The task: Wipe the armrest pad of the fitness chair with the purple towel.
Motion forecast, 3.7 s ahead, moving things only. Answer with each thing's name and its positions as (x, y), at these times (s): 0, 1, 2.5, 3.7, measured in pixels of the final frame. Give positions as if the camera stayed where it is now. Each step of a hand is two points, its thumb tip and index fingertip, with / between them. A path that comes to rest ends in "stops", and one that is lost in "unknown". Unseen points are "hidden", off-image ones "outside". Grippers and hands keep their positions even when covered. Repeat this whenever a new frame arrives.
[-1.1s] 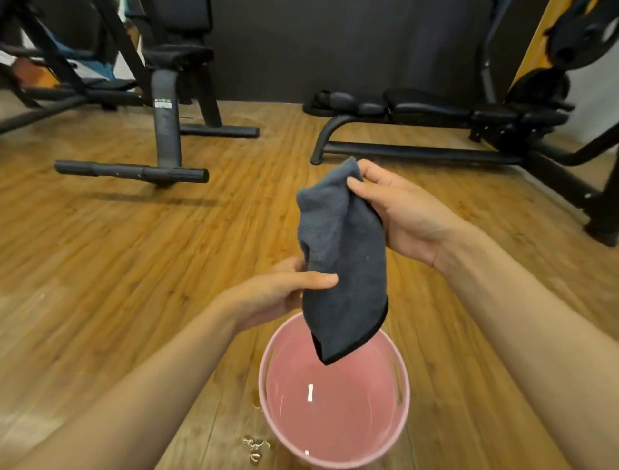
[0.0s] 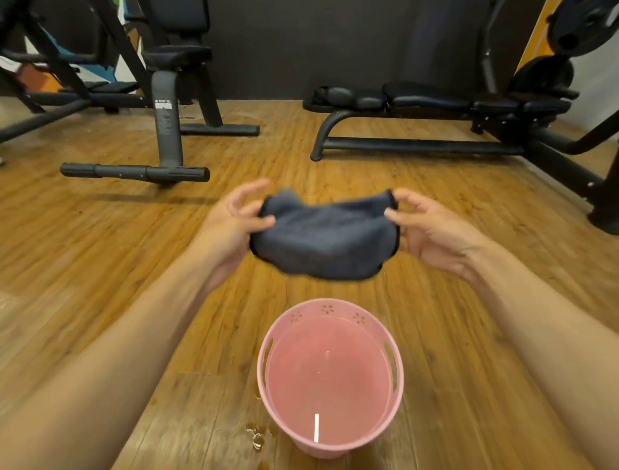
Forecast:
purple and gray towel: (326, 237) (323, 237) (331, 280) (358, 293)
left hand: (276, 225)/(272, 183) (241, 223)/(243, 224) (307, 240)/(305, 246) (340, 260)/(351, 265)
right hand: (380, 216)/(376, 202) (393, 202)/(376, 206) (347, 235)/(349, 237) (371, 299)/(362, 288)

